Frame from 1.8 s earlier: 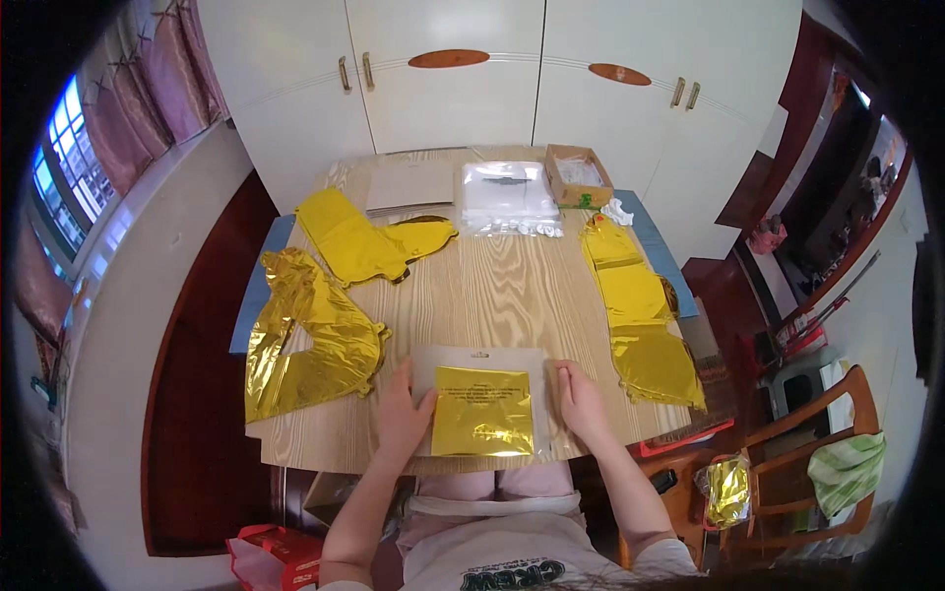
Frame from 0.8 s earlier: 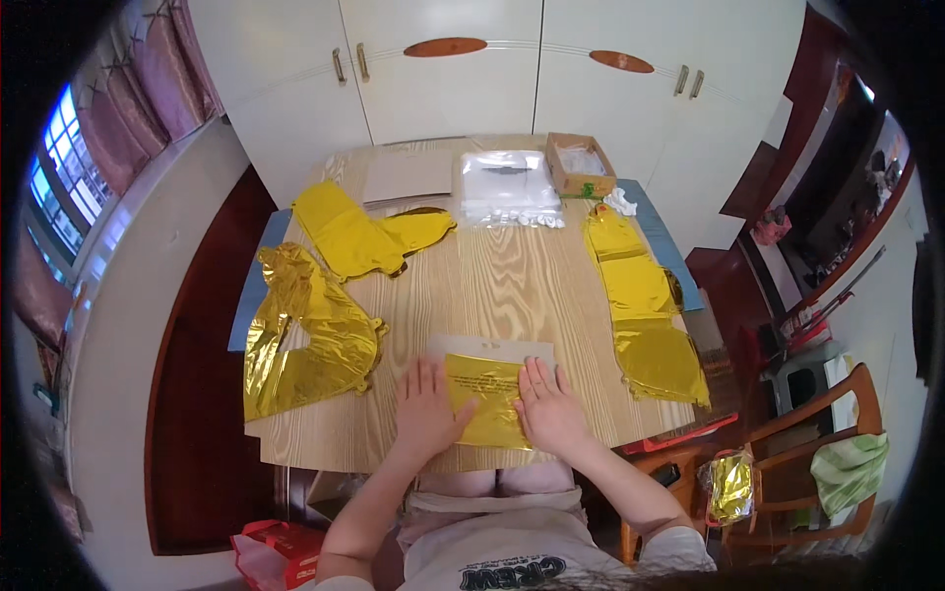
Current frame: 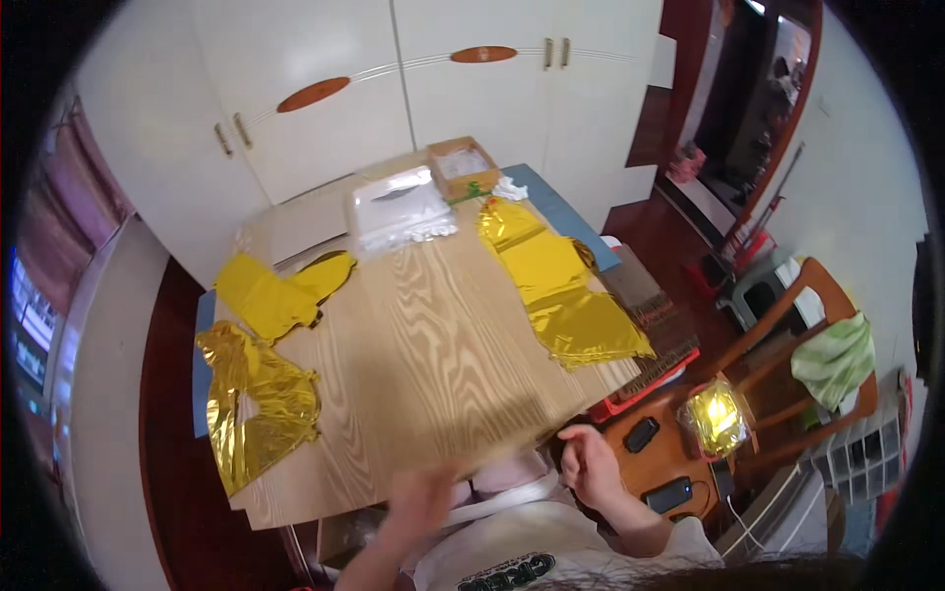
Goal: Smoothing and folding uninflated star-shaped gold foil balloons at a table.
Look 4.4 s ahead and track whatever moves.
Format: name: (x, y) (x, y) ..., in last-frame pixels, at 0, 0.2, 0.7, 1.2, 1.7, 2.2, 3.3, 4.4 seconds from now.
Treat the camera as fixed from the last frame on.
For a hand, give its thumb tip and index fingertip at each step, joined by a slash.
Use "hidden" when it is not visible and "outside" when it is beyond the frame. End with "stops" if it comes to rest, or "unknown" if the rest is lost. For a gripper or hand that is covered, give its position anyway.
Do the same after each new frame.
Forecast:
packaged gold balloon set with card backing: (495, 452) (572, 460) (633, 388) hidden hidden hidden hidden hidden
gold foil letter A balloon: (258, 399) (258, 399) (258, 399) (258, 399) (258, 399) (258, 399) (258, 399) (192, 406)
left hand: (455, 483)/(455, 468) (559, 520)/(580, 504) (524, 511)/(539, 497) (519, 509)/(527, 500) (514, 509)/(522, 498) (530, 500)/(529, 490) (344, 537)/(336, 536) (114, 437)/(115, 443)
right hand: (593, 436)/(560, 437) (594, 467)/(582, 461) (645, 363)/(648, 349) (630, 375)/(634, 366) (598, 376)/(602, 373) (528, 471)/(526, 487) (309, 417)/(299, 388) (304, 423)/(291, 393)

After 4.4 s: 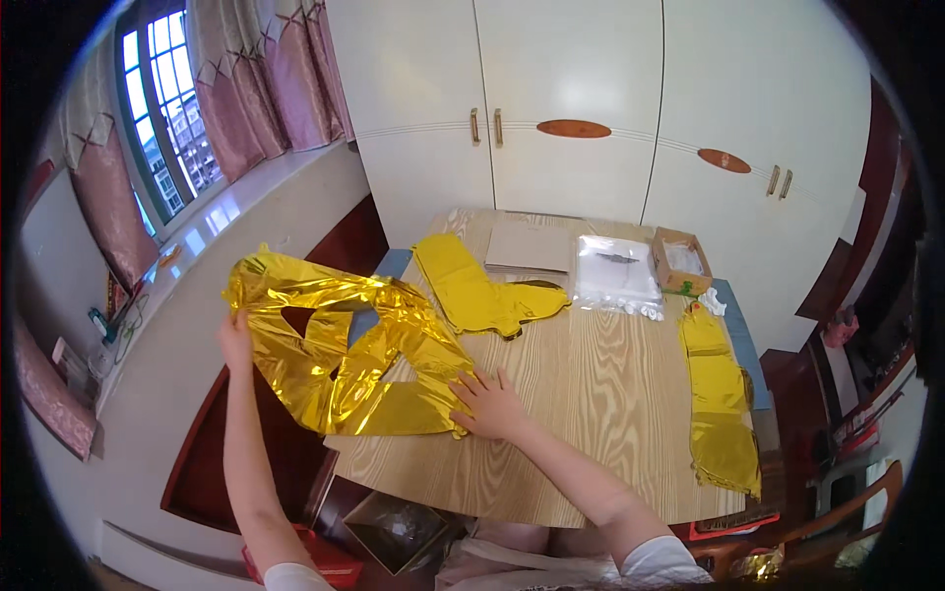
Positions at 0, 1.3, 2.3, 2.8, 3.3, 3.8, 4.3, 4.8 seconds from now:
gold foil letter A balloon: (340, 332) (218, 304) (250, 428) (368, 497) (480, 434) (581, 417) (590, 427) (600, 427)
gold foil letter A balloon: (406, 399) (406, 399) (404, 368) (414, 363) (425, 367) stops
left hand: (242, 309)/(238, 313) (161, 236)/(152, 240) (210, 391)/(208, 387) (320, 473)/(306, 467) (462, 364)/(440, 373) (548, 350)/(543, 330) (563, 454)/(569, 409) (584, 451)/(589, 405)
right hand: (455, 413)/(456, 380) (459, 411)/(461, 379) (433, 399)/(418, 382) (439, 341)/(456, 302) (552, 477)/(546, 437) (648, 430)/(657, 401) (695, 437)/(712, 403) (703, 436)/(705, 419)

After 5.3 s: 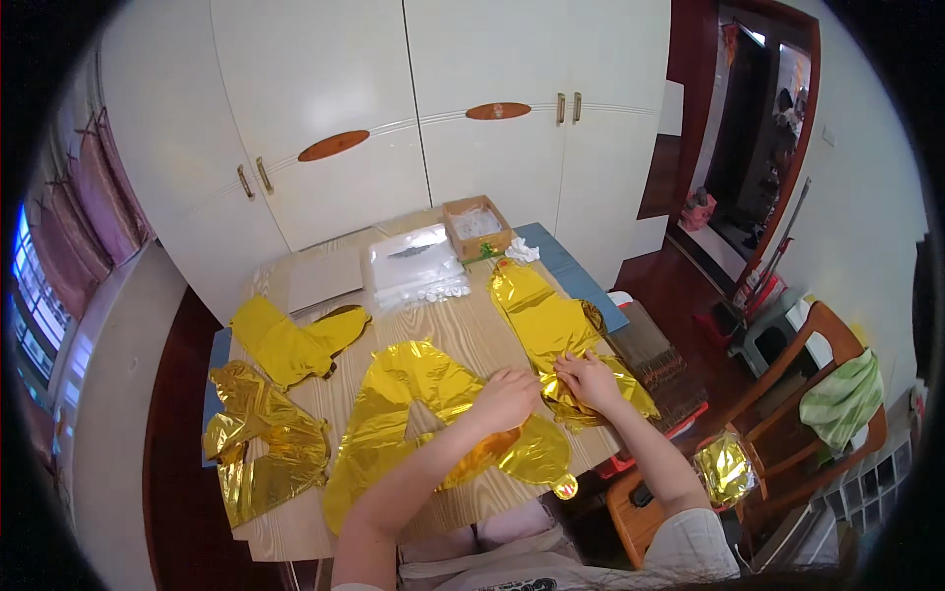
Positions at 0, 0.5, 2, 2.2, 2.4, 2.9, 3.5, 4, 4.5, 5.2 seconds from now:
gold foil letter L balloon: (564, 337) (561, 341) (633, 180) (617, 216) (578, 323) (478, 450) (448, 459) (438, 442) (436, 437) (435, 434)
left hand: (532, 400)/(538, 386) (544, 414)/(552, 389) (554, 422)/(561, 394) (556, 419)/(557, 395) (521, 381)/(516, 373) (464, 406)/(459, 389) (424, 423)/(411, 385) (433, 421)/(419, 384) stops
right hand: (560, 377)/(558, 367) (576, 330)/(578, 330) (665, 131)/(659, 133) (642, 171)/(640, 167) (562, 346)/(538, 337) (476, 516)/(461, 509) (461, 465)/(460, 442) (466, 404)/(462, 366) (466, 401)/(467, 362) (468, 405)/(467, 372)

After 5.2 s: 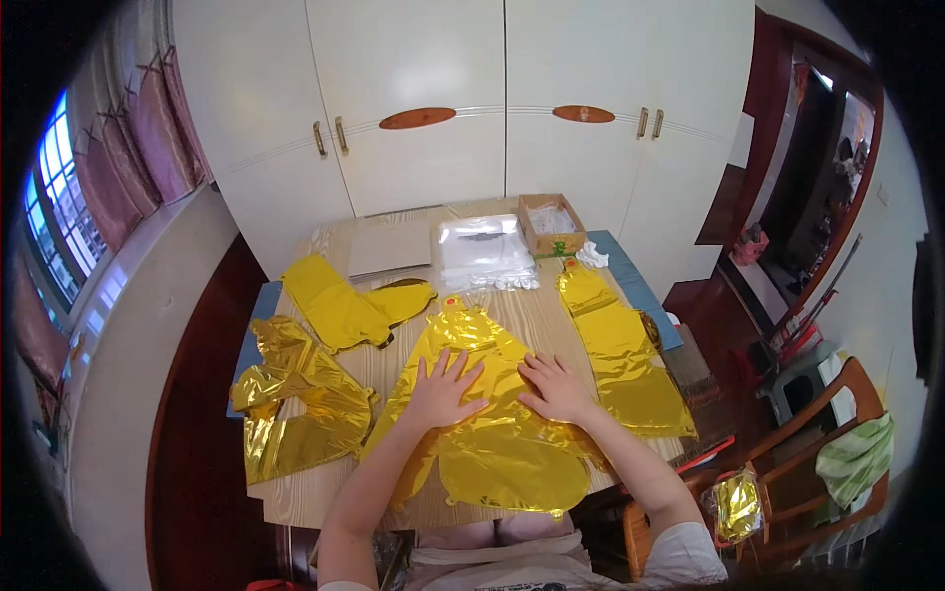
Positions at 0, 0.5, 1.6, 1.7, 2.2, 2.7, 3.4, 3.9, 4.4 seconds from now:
gold foil letter L balloon: (495, 421) (495, 418) (495, 422) (493, 423) (494, 421) (492, 421) (507, 366) stops
left hand: (485, 404)/(479, 363) (480, 395)/(472, 360) (269, 583)/outside (270, 577)/outside (281, 576)/outside outside outside outside (464, 500)/(447, 462)
right hand: (522, 398)/(524, 365) (520, 395)/(522, 365) (579, 507)/(562, 474) (577, 503)/(562, 480) (572, 490)/(558, 482) (572, 509)/(566, 494) (590, 422)/(604, 404) (592, 411)/(599, 393) (586, 413)/(590, 386)

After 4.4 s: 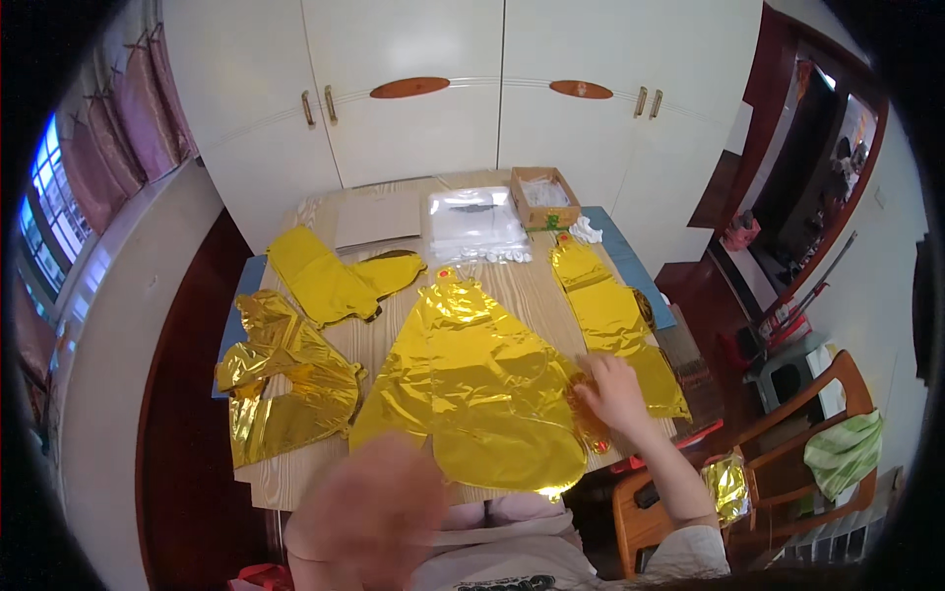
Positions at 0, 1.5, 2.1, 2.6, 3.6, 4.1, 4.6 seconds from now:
gold foil letter A balloon: (288, 377) (288, 377) (266, 356) (224, 324) stops
left hand: (462, 486)/(443, 446) (296, 363)/(295, 363) (297, 351)/(287, 323) (315, 337)/(309, 316) (324, 312)/(318, 309) (332, 305)/(327, 306) (329, 300)/(325, 304)
right hand: (580, 390)/(584, 363) (353, 327)/(353, 311) (339, 325)/(347, 311) (344, 322)/(349, 319) (351, 304)/(353, 305) stops

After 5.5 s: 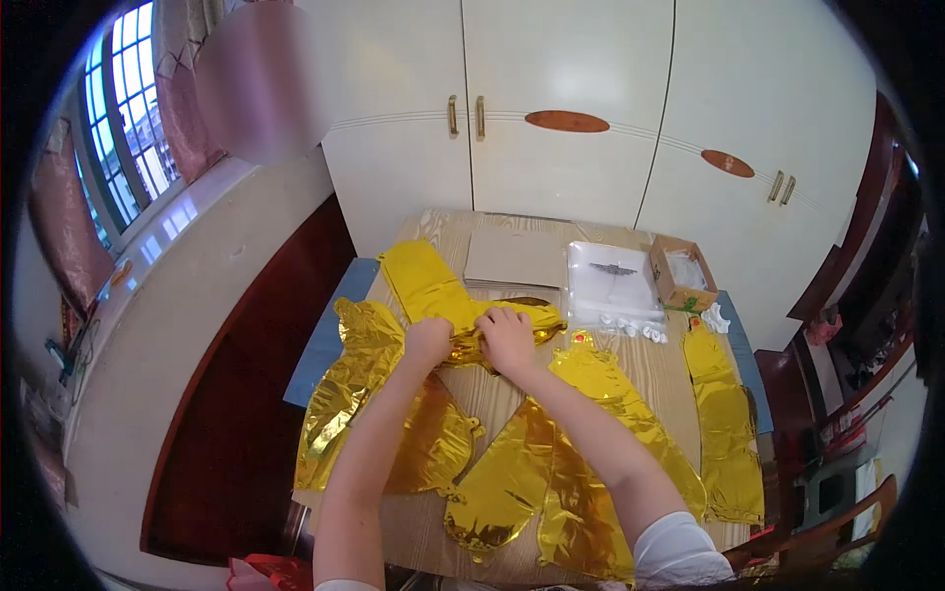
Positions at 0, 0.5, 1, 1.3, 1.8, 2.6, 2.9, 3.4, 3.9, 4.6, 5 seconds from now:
gold foil letter L balloon: (450, 309) (450, 303) (463, 271) (456, 264) (445, 276) (638, 341) (638, 483) (617, 486) stops
left hand: (449, 343)/(446, 339) (446, 333)/(442, 332) (432, 267)/(429, 269) (418, 221)/(417, 221) (443, 196)/(432, 197) (602, 313)/(608, 301) (558, 527)/(579, 512) (547, 551)/(556, 541) (541, 554)/(548, 544) (594, 492)/(597, 444) (593, 489)/(604, 438)
right hand: (479, 334)/(482, 331) (472, 362)/(465, 351) (460, 373)/(450, 356) (457, 372)/(449, 353) (463, 363)/(486, 317) (759, 375)/(755, 361) (699, 531)/(689, 528) (663, 562)/(656, 555) (657, 564)/(650, 557) stops

